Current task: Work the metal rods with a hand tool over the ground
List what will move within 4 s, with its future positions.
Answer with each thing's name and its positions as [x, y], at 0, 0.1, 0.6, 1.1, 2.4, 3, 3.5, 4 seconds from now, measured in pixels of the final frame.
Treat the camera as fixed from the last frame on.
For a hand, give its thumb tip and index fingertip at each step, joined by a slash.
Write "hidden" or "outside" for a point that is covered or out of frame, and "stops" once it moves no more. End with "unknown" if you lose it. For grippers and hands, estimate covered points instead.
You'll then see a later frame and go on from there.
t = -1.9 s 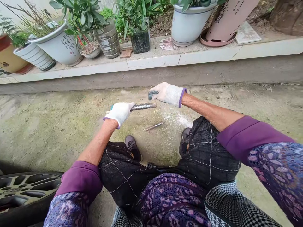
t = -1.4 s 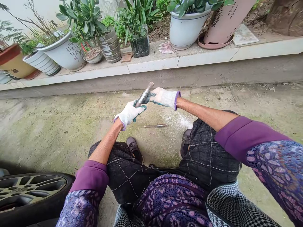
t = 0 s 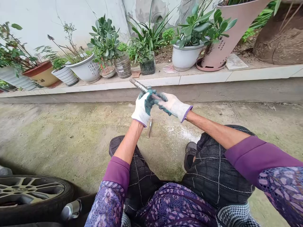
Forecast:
long metal rod wrapped with wire: [149, 93] [151, 95] [166, 91] [164, 97] [172, 123] [168, 100] [168, 112] [171, 115]
short metal rod with wire: [150, 129] [148, 129] [147, 127] [158, 132] [154, 143] [156, 142] [158, 136] [158, 136]
left hand: [151, 92]/[151, 88] [153, 93]/[152, 89] [146, 96]/[144, 92] [150, 91]/[149, 94] [159, 123]/[160, 123] [155, 112]/[155, 112] [156, 114]/[157, 114] [162, 122]/[162, 122]
right hand: [155, 103]/[155, 101] [156, 104]/[157, 103] [162, 95]/[160, 89] [162, 101]/[160, 94] unknown

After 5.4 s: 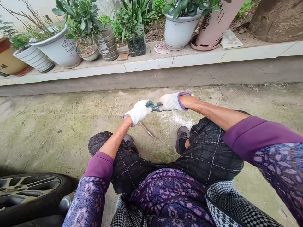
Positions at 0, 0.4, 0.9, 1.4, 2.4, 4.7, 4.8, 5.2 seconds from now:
long metal rod wrapped with wire: [161, 105] [159, 89] [158, 102] [163, 105] [151, 92] [158, 89] [157, 83] [144, 91]
left hand: [151, 109]/[153, 110] [150, 103]/[151, 103] [148, 105]/[149, 105] [152, 110]/[154, 111] [141, 96]/[137, 97] [144, 102]/[146, 102] [144, 98]/[146, 97] [139, 96]/[140, 97]

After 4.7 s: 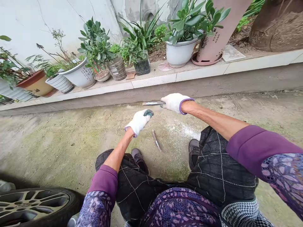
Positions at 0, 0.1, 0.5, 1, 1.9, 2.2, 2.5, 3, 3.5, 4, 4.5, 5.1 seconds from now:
long metal rod wrapped with wire: [164, 103] [163, 98] [150, 107] [171, 126] [157, 106] [165, 114] [171, 119] [162, 109] [160, 96] [162, 120] [167, 114] [157, 109]
short metal rod with wire: [156, 141] [156, 140] [156, 144] [156, 142] [157, 143] [157, 144] [158, 142] [157, 141] [160, 142] stops
left hand: [151, 117]/[153, 116] [151, 113]/[153, 112] [146, 111]/[147, 112] [153, 126]/[158, 126] [150, 117]/[152, 116] [155, 126]/[158, 126] [154, 126]/[157, 125] [149, 117]/[149, 117] [152, 117]/[152, 115] [151, 121]/[152, 119] [154, 121]/[155, 121] [146, 118]/[147, 115]
right hand: [162, 106]/[164, 105] [160, 102]/[162, 100] [149, 109]/[152, 110] [168, 127]/[172, 126] [154, 108]/[157, 110] unknown

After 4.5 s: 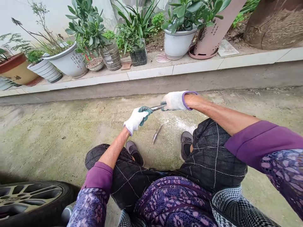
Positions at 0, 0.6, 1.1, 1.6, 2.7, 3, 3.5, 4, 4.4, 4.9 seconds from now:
long metal rod wrapped with wire: [163, 106] [154, 101] [149, 99] [163, 112] [154, 97] [153, 94] [163, 115] [155, 101] [153, 102] [164, 112]
left hand: [150, 113]/[151, 113] [142, 110]/[144, 107] [145, 110]/[147, 109] [150, 117]/[151, 117] [146, 117]/[149, 115] [144, 116]/[147, 114] [144, 115]/[146, 113] [145, 112]/[148, 111] [144, 113]/[146, 112] [148, 116]/[150, 115]
right hand: [162, 110]/[165, 109] [152, 106]/[153, 105] [147, 103]/[149, 104] [158, 114]/[162, 113] [152, 101]/[155, 101] [150, 99]/[152, 100] [162, 119]/[166, 119] [152, 104]/[154, 103] [152, 107]/[152, 108] [164, 115]/[166, 116]

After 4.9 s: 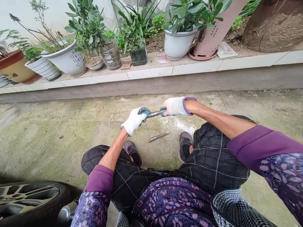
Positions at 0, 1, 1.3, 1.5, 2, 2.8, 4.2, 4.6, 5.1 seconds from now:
long metal rod wrapped with wire: [164, 112] [155, 112] [168, 115] [165, 101] [148, 94] [169, 112] [167, 117] [160, 100] [144, 96]
short metal rod with wire: [158, 137] [153, 142] [158, 138] [159, 139] [152, 143] [158, 142] [156, 146] [156, 147] [150, 151]
left hand: [147, 115]/[149, 115] [140, 110]/[143, 108] [148, 116]/[150, 115] [148, 112]/[150, 110] [141, 108]/[144, 108] [150, 117]/[151, 116] [153, 121]/[155, 121] [149, 112]/[151, 111] [139, 111]/[141, 110]
right hand: [163, 115]/[165, 115] [157, 117]/[155, 118] [161, 115]/[167, 116] [162, 106]/[164, 106] [145, 98]/[149, 98] [167, 118]/[169, 116] [160, 118]/[164, 118] [158, 105]/[159, 104] [142, 100]/[144, 101]

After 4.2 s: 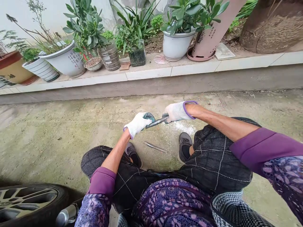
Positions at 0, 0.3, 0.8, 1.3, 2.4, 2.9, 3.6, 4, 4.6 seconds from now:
long metal rod wrapped with wire: [166, 118] [158, 101] [143, 97] hidden [150, 98] [163, 122] [148, 106] [151, 105] [149, 100]
short metal rod with wire: [156, 148] [155, 148] [149, 153] [148, 149] [144, 154] [144, 152] [145, 153] [142, 152] [141, 152]
left hand: [152, 123]/[154, 122] [148, 114]/[150, 112] [138, 112]/[140, 111] [143, 116]/[146, 115] [145, 114]/[146, 114] [149, 124]/[150, 124] [141, 110]/[139, 111] [142, 111]/[143, 111] [137, 99]/[140, 98]
right hand: [159, 119]/[163, 119] [157, 106]/[158, 104] [141, 102]/[143, 102] unknown

